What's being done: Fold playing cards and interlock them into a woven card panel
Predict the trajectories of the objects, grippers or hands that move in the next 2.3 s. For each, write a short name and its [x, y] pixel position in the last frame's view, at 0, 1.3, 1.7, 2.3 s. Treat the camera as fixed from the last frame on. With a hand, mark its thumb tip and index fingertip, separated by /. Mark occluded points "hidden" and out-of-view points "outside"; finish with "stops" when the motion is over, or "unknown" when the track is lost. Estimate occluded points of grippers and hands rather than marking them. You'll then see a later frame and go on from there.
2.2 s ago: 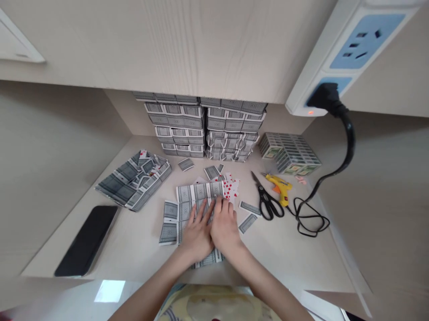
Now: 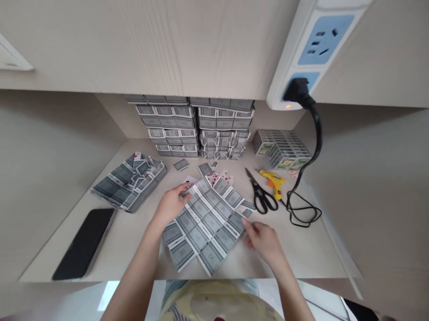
woven playing card panel: [206, 223] [213, 215] [217, 219] [214, 221]
left hand: [191, 195]/[191, 185] [204, 178]/[208, 181] [191, 185]/[196, 186] [180, 200]/[183, 196]
right hand: [246, 222]/[248, 237] [230, 182]/[225, 184] [217, 176]/[213, 180] [251, 210]/[249, 196]

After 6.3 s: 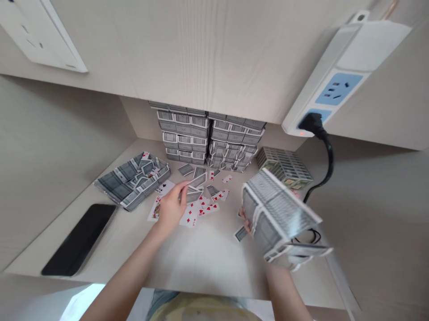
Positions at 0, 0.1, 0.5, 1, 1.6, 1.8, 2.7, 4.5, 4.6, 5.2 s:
woven playing card panel: [278, 217] [268, 217] [224, 216] [217, 220] [224, 221] stops
gray-backed playing card: [197, 181] [192, 177] [186, 178] [184, 169] [229, 183] [230, 189] [228, 217] stops
gray-backed playing card: [192, 194] [188, 193] [182, 196] [180, 183] [219, 191] [216, 217] stops
gray-backed playing card: hidden hidden hidden hidden hidden hidden [152, 257] [201, 183] [205, 186] [240, 218]
left hand: [186, 190]/[188, 184] [180, 187]/[180, 182] [176, 186]/[176, 181] [172, 175]/[171, 170] [215, 175]/[218, 173] [216, 174]/[221, 172] [152, 252]/[158, 230] [197, 193]/[200, 190] [208, 204]/[212, 200] [195, 207]/[190, 190]

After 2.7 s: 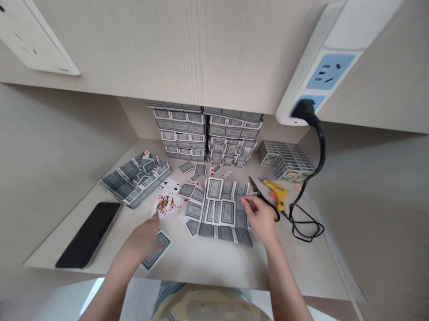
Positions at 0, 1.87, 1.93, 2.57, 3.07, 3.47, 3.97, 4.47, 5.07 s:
woven playing card panel: [221, 212] [221, 212] [221, 212] [226, 213] [205, 222] [202, 223] [203, 220] [202, 221] [205, 226]
gray-backed playing card: [156, 251] [201, 179] [204, 182] [240, 212] [212, 230] [199, 230] [201, 210] [199, 214] [204, 226]
left hand: [155, 246]/[160, 225] [195, 188]/[198, 185] [206, 199]/[210, 195] [196, 203]/[191, 186] [191, 187]/[201, 181] [196, 187]/[204, 178] [199, 189]/[206, 178] [199, 191]/[206, 179] [200, 193]/[207, 182]

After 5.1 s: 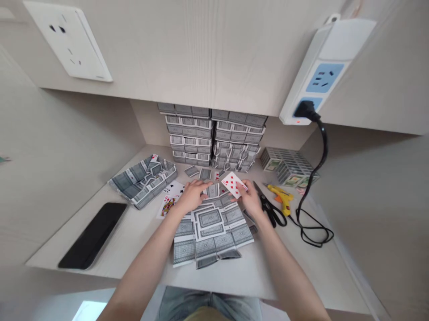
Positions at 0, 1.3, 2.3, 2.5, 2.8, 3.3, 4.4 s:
woven playing card panel: [211, 227] [211, 229] [211, 232] [211, 232] [211, 234] [212, 236] [215, 237]
red diamonds playing card: [233, 184] [230, 191] [232, 196] [232, 195] [231, 197] [229, 198] [225, 197]
left hand: [206, 195]/[212, 184] [208, 197]/[215, 185] [211, 198]/[219, 188] [211, 197]/[218, 187] [212, 199]/[221, 189] [214, 199]/[223, 190] [216, 197]/[220, 192]
right hand: [238, 184]/[237, 185] [235, 192]/[234, 195] [235, 198]/[238, 201] [236, 194]/[237, 198] [234, 194]/[233, 198] [234, 195]/[232, 197] [229, 197]/[229, 203]

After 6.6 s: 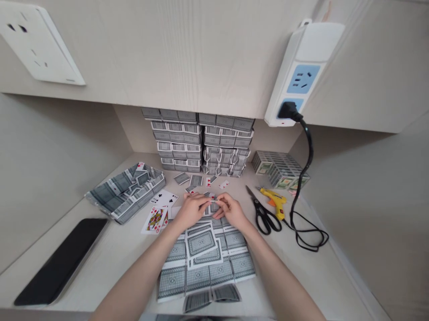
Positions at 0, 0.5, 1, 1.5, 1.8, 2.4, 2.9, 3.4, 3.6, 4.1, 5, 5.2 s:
woven playing card panel: [204, 252] [206, 254] [208, 254] [207, 247] [207, 254] [208, 257] [207, 257] [208, 257] [209, 259] stops
left hand: [211, 204]/[213, 204] [210, 205]/[214, 203] [210, 208]/[215, 203] [197, 205]/[201, 198] [197, 211]/[207, 198] [204, 201]/[205, 198] [202, 199]/[203, 196] [203, 200]/[206, 197] [205, 202]/[210, 198] [206, 207]/[217, 200] [205, 208]/[212, 208] [206, 208]/[211, 209]
right hand: [217, 203]/[217, 203] [216, 205]/[220, 204] [216, 211]/[219, 210] [218, 209]/[224, 194] [215, 214]/[217, 205] [221, 214]/[214, 199] [222, 212]/[215, 197] [223, 202]/[214, 199] [221, 204]/[213, 203] [219, 208]/[213, 208] stops

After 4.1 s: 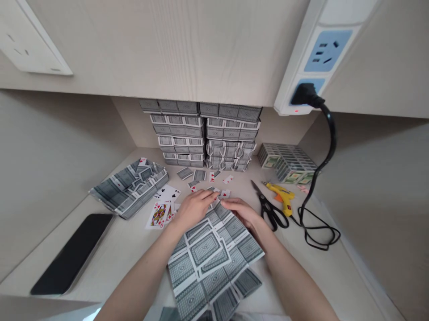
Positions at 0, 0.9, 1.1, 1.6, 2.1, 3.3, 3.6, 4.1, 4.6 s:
woven playing card panel: [213, 257] [213, 258] [213, 258] [214, 257] [227, 252] [227, 232] [226, 229] [223, 225] [227, 229]
red diamonds playing card: hidden hidden hidden [212, 200] [213, 197] [208, 194] [205, 192] stops
left hand: [210, 203]/[221, 195] [208, 203]/[215, 204] [209, 204]/[214, 204] [206, 200]/[217, 197] [212, 204]/[214, 198] [204, 193]/[207, 193] [202, 192]/[205, 192] [198, 190]/[201, 190] [203, 193]/[205, 194]

